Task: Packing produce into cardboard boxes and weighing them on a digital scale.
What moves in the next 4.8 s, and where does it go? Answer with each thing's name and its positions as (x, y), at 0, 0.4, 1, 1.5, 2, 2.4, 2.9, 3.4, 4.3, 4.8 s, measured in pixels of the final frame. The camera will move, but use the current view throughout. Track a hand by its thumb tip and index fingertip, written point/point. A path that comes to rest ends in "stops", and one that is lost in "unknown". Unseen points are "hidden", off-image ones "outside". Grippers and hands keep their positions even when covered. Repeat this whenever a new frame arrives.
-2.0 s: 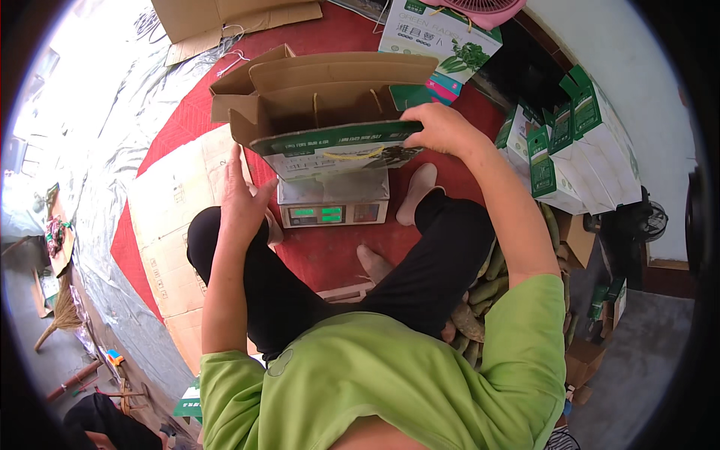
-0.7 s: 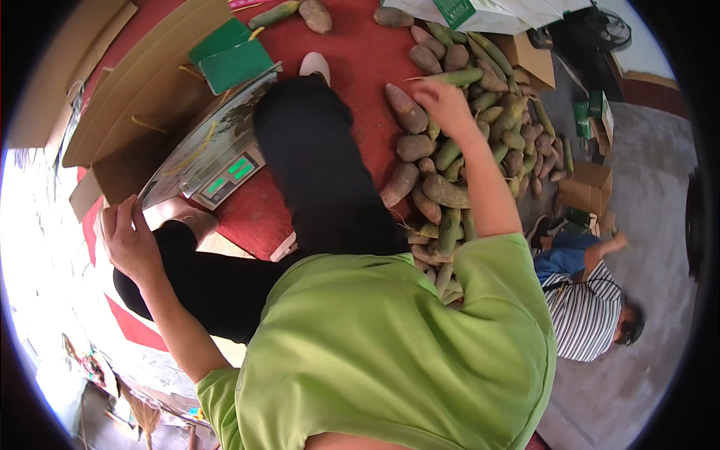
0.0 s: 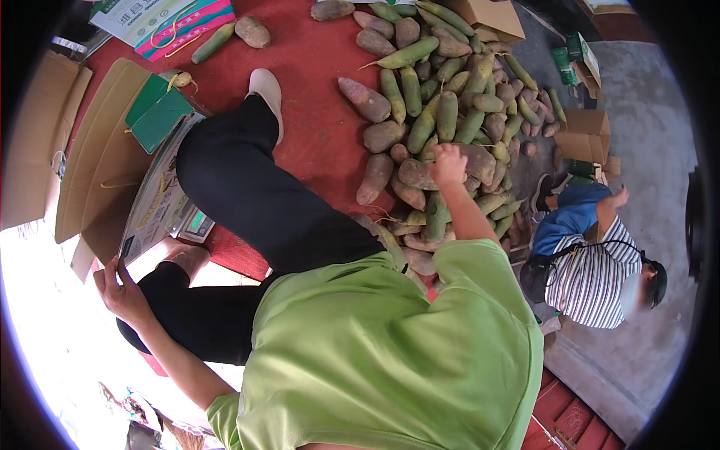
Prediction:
green and white cardboard box with yellow handles: (126, 169) (129, 174) (121, 192) (112, 205) (111, 209) (110, 208) (113, 196) (109, 203) (136, 167) (134, 167)
large brown radish: (477, 163) (458, 156) (362, 69) (73, 165) (155, 185) (159, 187) (159, 170) stops
left hand: (117, 261)/(114, 256) (126, 261)/(123, 251) (139, 265)/(129, 246) (140, 260)/(132, 247) (142, 261)/(135, 247) (138, 260)/(132, 245) (135, 257)/(130, 245) (135, 258)/(129, 245) (128, 259)/(125, 238) (130, 271)/(125, 246)
right hand: (431, 166)/(435, 152) (478, 171)/(476, 147) (389, 106)/(390, 61) (94, 166)/(94, 119) (180, 166)/(170, 154) (178, 167)/(173, 160) (190, 59)/(212, 47) (111, 137)/(125, 130) (386, 147)/(385, 146) (402, 177)/(402, 162)

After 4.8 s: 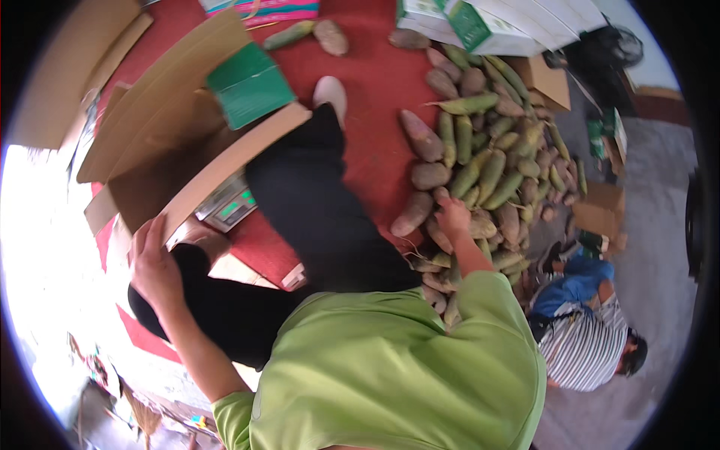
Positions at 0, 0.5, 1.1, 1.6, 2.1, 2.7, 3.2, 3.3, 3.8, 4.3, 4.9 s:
green and white cardboard box with yellow handles: (191, 135) (178, 139) (170, 159) (174, 153) (161, 164) (165, 158) (194, 131) (192, 130) (192, 125) (190, 128) (195, 141)
plump green radish: (491, 175) (491, 175) (489, 159) (482, 147) outside (209, 113) (210, 145) stops
left hand: (156, 244)/(158, 216) (148, 252)/(151, 224) (167, 233)/(165, 212) (176, 241)/(168, 217) (176, 234)/(171, 215) (166, 239)/(166, 214) (159, 236)/(162, 210) (157, 234)/(159, 209) (155, 236)/(157, 209) (152, 249)/(155, 214) (161, 243)/(160, 216)
right hand: (437, 216)/(441, 203) (457, 180)/(466, 167) (485, 170)/(505, 157) (472, 151)/(486, 131) (222, 23)/outside (159, 171)/(143, 152) (443, 119)/(446, 100) (457, 159)/(460, 148) (442, 197)/(447, 185) (469, 170)/(480, 165) (479, 154)/(494, 154)

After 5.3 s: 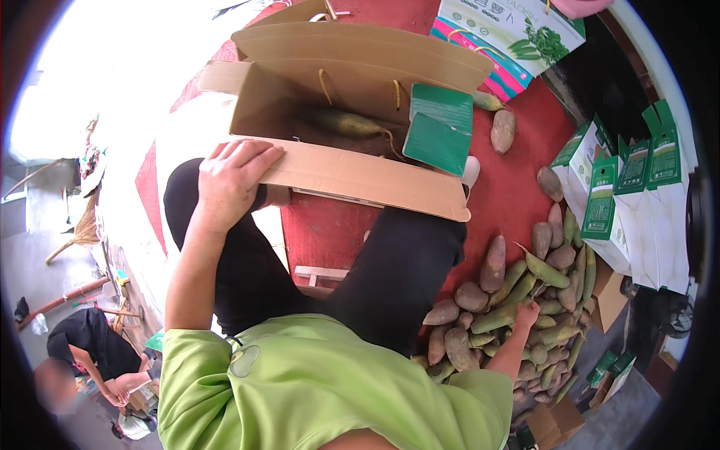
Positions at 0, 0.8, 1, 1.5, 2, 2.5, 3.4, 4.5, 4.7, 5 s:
green and white cardboard box with yellow handles: (349, 118) (324, 112) (321, 115) (339, 122) (360, 110) (359, 105) (337, 111) (306, 105) (298, 112) (312, 104)
long green radish: (497, 318) (581, 220) (524, 123) hidden hidden hidden (345, 145) stops
thick green radish: (437, 376) (437, 376) (437, 376) (437, 376) (437, 376) (431, 376) (456, 340) (327, 127) stops
left hand: (256, 167)/(275, 147) (271, 166)/(284, 150) (270, 169)/(285, 153) (256, 158)/(279, 144) (258, 147)/(279, 136) (252, 144)/(275, 133) (265, 171)/(282, 155) (297, 177)/(304, 167) (290, 175)/(296, 165) (296, 172)/(302, 162)
right hand: (519, 305)/(531, 302) (605, 256)/(630, 247) (586, 162)/(624, 146) (527, 219)/(534, 211) (416, 338)/(418, 337) (441, 379)/(448, 368) (443, 356)/(464, 342) (320, 89)/(322, 50) (439, 63)/(442, 37) (545, 211)/(557, 201)

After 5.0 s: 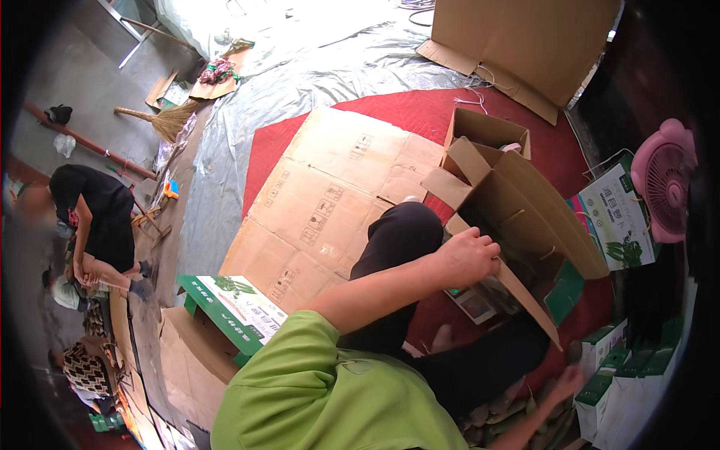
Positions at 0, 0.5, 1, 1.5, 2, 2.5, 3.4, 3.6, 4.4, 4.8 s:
green and white cardboard box with yellow handles: (520, 236) (517, 237) (521, 245) (527, 249) (529, 243) (525, 259) (523, 253) (522, 254) (527, 263) (527, 255)
slender green radish: (506, 408) (506, 408) (506, 408) (506, 408) (506, 408) (499, 415) (533, 397) (580, 361) (517, 255) (517, 255)
left hand: (481, 270)/(487, 265) (475, 265)/(486, 262) (463, 249)/(478, 249) (465, 240)/(482, 241) (462, 238)/(477, 239) (466, 255)/(483, 251) (471, 258)/(488, 254) (476, 255)/(491, 254) (479, 259)/(491, 244) (472, 238)/(483, 230)
right hand: (569, 364)/(578, 361) (440, 382)/(450, 367) (434, 401)/(438, 397) (437, 411)/(443, 407) (476, 413)/(479, 416) (482, 413)/(479, 416) (524, 414)/(519, 412) (568, 391)/(566, 386) (579, 332)/(584, 328) (484, 420)/(482, 421)

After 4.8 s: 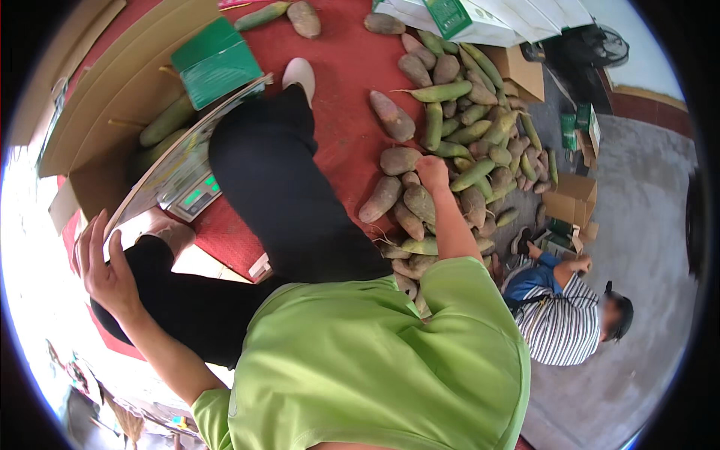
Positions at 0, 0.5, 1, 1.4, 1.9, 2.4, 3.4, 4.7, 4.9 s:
green and white cardboard box with yellow handles: (152, 124) (146, 140) (152, 149) (133, 150) (117, 164) (110, 180) (122, 183) (152, 122) (144, 139)
green radish with long root: (472, 174) (473, 169) (472, 177) (471, 156) (408, 45) (70, 61) (157, 140) stops
left hand: (112, 231)/(103, 215) (100, 243)/(95, 227) (116, 220)/(104, 210) (138, 224)/(123, 225) (137, 225)/(125, 225) (135, 225)/(122, 221) (129, 220)/(119, 219) (95, 229)/(97, 217) (94, 233)/(96, 219)
right hand: (418, 160)/(420, 160) (452, 173)/(457, 169) (468, 166)/(473, 159) (459, 163)/(461, 157) (419, 67)/(418, 56) (87, 51)/(75, 43) (150, 95)/(138, 99) (390, 201)/(386, 196) (415, 183)/(417, 178)

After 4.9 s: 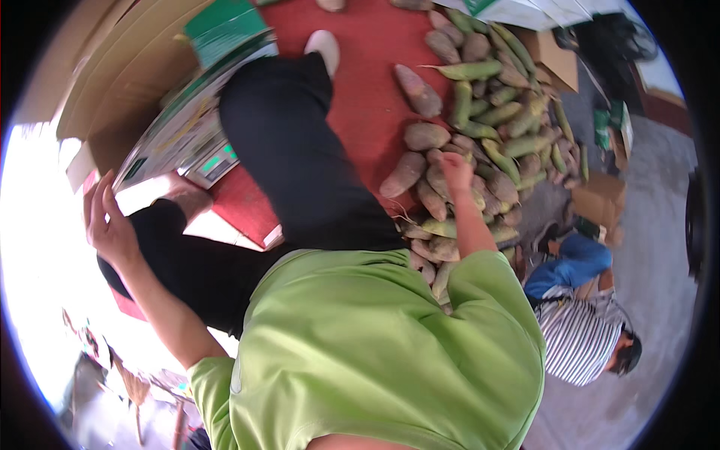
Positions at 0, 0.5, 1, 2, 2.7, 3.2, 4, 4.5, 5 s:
green and white cardboard box with yellow handles: (163, 96) (173, 108) (164, 104) (141, 119) (138, 131) (164, 105) (170, 80) (173, 97) (155, 101)
yellowish green radish: hidden hidden hidden (480, 35) (170, 36) (175, 77) stops
small green radish: hidden hidden hidden hidden hidden hidden (450, 229) (485, 219) (479, 193)
left hand: (107, 183)/(110, 170) (115, 174)/(112, 167) (124, 167)/(120, 162) (135, 176)/(129, 177) (127, 171)/(124, 170) (114, 180)/(117, 170) (93, 183)/(98, 169) (107, 174)/(109, 163) (127, 175)/(122, 172)
right hand: (444, 163)/(446, 157) (462, 162)/(480, 155) (457, 166)/(470, 158) (503, 50)/(523, 38) (140, 17)/outside (410, 35)/(409, 24) (427, 231)/(430, 232) (475, 236)/(493, 226) (471, 209)/(486, 197)

